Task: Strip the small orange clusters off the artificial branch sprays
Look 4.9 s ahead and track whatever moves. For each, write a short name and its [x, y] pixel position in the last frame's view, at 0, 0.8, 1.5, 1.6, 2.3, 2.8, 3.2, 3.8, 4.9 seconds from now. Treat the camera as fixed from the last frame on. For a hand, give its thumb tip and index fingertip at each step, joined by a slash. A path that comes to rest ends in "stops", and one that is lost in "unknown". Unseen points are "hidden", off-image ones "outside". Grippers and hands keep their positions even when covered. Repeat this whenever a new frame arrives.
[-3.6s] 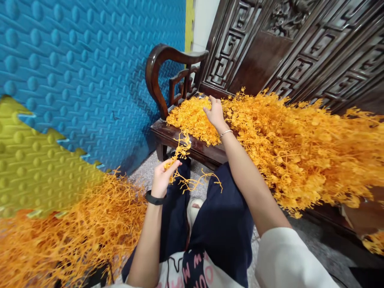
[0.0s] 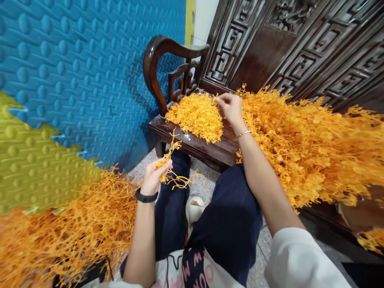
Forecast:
orange artificial branch spray: [169, 162] [172, 161] [175, 160] [174, 160] [170, 162] [170, 161] [173, 162] [171, 168] [162, 171]
left hand: [173, 162]/[171, 166] [176, 161]/[175, 166] [178, 158]/[176, 163] [177, 158]/[176, 163] [173, 162]/[172, 167] [174, 161]/[172, 162] [178, 163]/[177, 156] [173, 158]/[177, 164] [168, 157]/[171, 170]
right hand: [213, 101]/[212, 101] [179, 144]/[184, 147] [184, 134]/[190, 139] [183, 133]/[188, 138] [207, 108]/[207, 113] [208, 114]/[207, 111] [182, 142]/[180, 142] [178, 150]/[168, 143] [226, 97]/[225, 98]

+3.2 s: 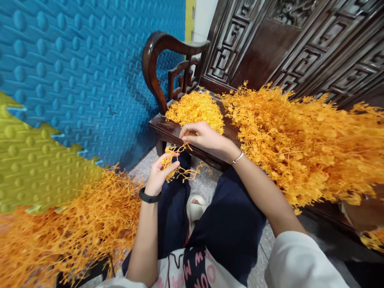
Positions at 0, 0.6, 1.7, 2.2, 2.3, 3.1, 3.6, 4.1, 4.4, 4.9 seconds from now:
orange artificial branch spray: [174, 161] [172, 166] [163, 169] [174, 169] [177, 170] [178, 171] [178, 168] [176, 169] [179, 171] [176, 169]
left hand: [179, 162]/[178, 154] [174, 157]/[177, 163] [169, 156]/[172, 168] [175, 160]/[180, 165] [180, 160]/[183, 165] [178, 156]/[182, 161] [176, 155]/[179, 158] [178, 156]/[179, 156] [182, 157]/[183, 160] [172, 161]/[177, 153]
right hand: [182, 140]/[180, 140] [179, 148]/[169, 141] [228, 95]/[227, 95] [213, 109]/[212, 93] [202, 116]/[197, 106] [199, 106]/[199, 109] [201, 110]/[202, 100] [172, 152]/[174, 151] [178, 123]/[178, 125] [206, 108]/[215, 95]

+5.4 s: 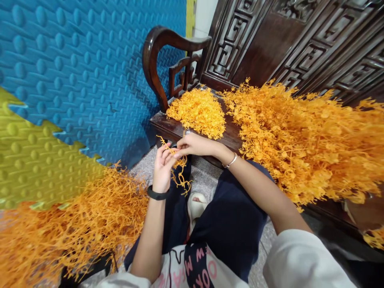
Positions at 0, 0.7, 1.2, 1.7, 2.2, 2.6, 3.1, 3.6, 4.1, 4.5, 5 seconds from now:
orange artificial branch spray: [176, 162] [173, 166] [170, 166] [178, 169] [178, 170] [176, 169] [174, 167] [169, 159] [173, 168] [174, 167] [187, 160]
left hand: [179, 156]/[170, 144] [169, 152]/[165, 147] [164, 150]/[166, 146] [176, 151]/[179, 161] [177, 149]/[178, 160] [174, 148]/[176, 159] [168, 153]/[174, 156] [172, 153]/[176, 146] [167, 151]/[170, 143] [167, 151]/[169, 143] [177, 155]/[176, 147]
right hand: [174, 159]/[182, 157] [168, 154]/[170, 152] [167, 159]/[170, 158] [174, 136]/[175, 136] [173, 134]/[174, 134] [172, 132]/[174, 132] [217, 94]/[217, 88] [209, 106]/[209, 96] [210, 107]/[212, 97] [185, 129]/[190, 134] [177, 157]/[180, 154]

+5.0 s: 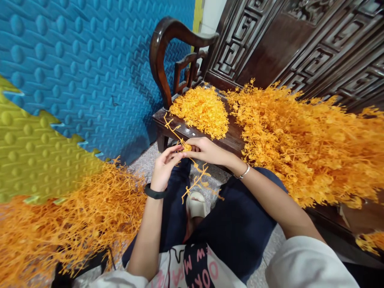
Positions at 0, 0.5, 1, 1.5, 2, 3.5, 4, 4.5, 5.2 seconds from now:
orange artificial branch spray: [191, 158] [178, 171] [174, 166] [175, 164] [167, 167] [173, 172] [168, 171] [168, 177] [170, 182]
left hand: [182, 154]/[180, 145] [188, 157]/[185, 158] [187, 153]/[187, 159] [186, 152]/[185, 159] [178, 153]/[179, 156] [179, 151]/[177, 162] [177, 149]/[175, 160] [176, 149]/[173, 146] [179, 151]/[180, 154]
right hand: [181, 155]/[183, 152] [190, 154]/[188, 148] [192, 136]/[193, 138] [189, 129]/[189, 132] [216, 98]/[216, 87] [180, 133]/[188, 138] [179, 120]/[186, 127] [168, 137]/[174, 140] [169, 142]/[175, 144]

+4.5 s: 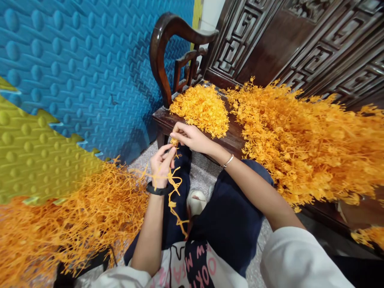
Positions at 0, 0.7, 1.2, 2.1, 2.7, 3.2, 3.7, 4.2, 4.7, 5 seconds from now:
orange artificial branch spray: [170, 176] [172, 181] [173, 184] [170, 171] [157, 174] [165, 167] [170, 166] [164, 159] [158, 165] [150, 163]
left hand: [178, 148]/[175, 145] [181, 150]/[182, 153] [182, 151]/[182, 156] [169, 148]/[171, 143] [143, 149]/[139, 146] [139, 151]/[154, 148] [175, 148]/[175, 148] [172, 149]/[170, 146] [165, 150]/[164, 154] [152, 150]/[152, 157]
right hand: [170, 137]/[176, 139] [171, 142]/[177, 143] [211, 87]/[210, 96] [194, 114]/[194, 115] [174, 157]/[175, 155] [162, 161]/[168, 152] [175, 148]/[172, 148] [172, 149]/[176, 149] [168, 161]/[171, 162] [171, 178]/[174, 183]

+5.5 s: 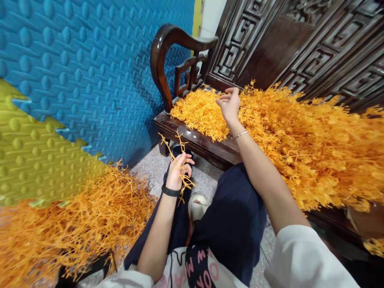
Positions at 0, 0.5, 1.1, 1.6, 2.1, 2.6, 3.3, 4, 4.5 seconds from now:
orange artificial branch spray: [180, 164] [166, 166] [158, 150] [132, 139] hidden hidden hidden hidden hidden
left hand: [186, 152]/[190, 156] [157, 151]/[167, 148] [149, 151]/[154, 141] [191, 181]/[190, 176] unknown
right hand: [218, 99]/[223, 90] [183, 165]/[188, 163] [170, 150]/[170, 157] [163, 153]/[156, 160] [186, 166]/[179, 159] [247, 138]/[246, 125] [273, 111]/[268, 110] [268, 156]/[267, 155] [310, 170]/[320, 165]

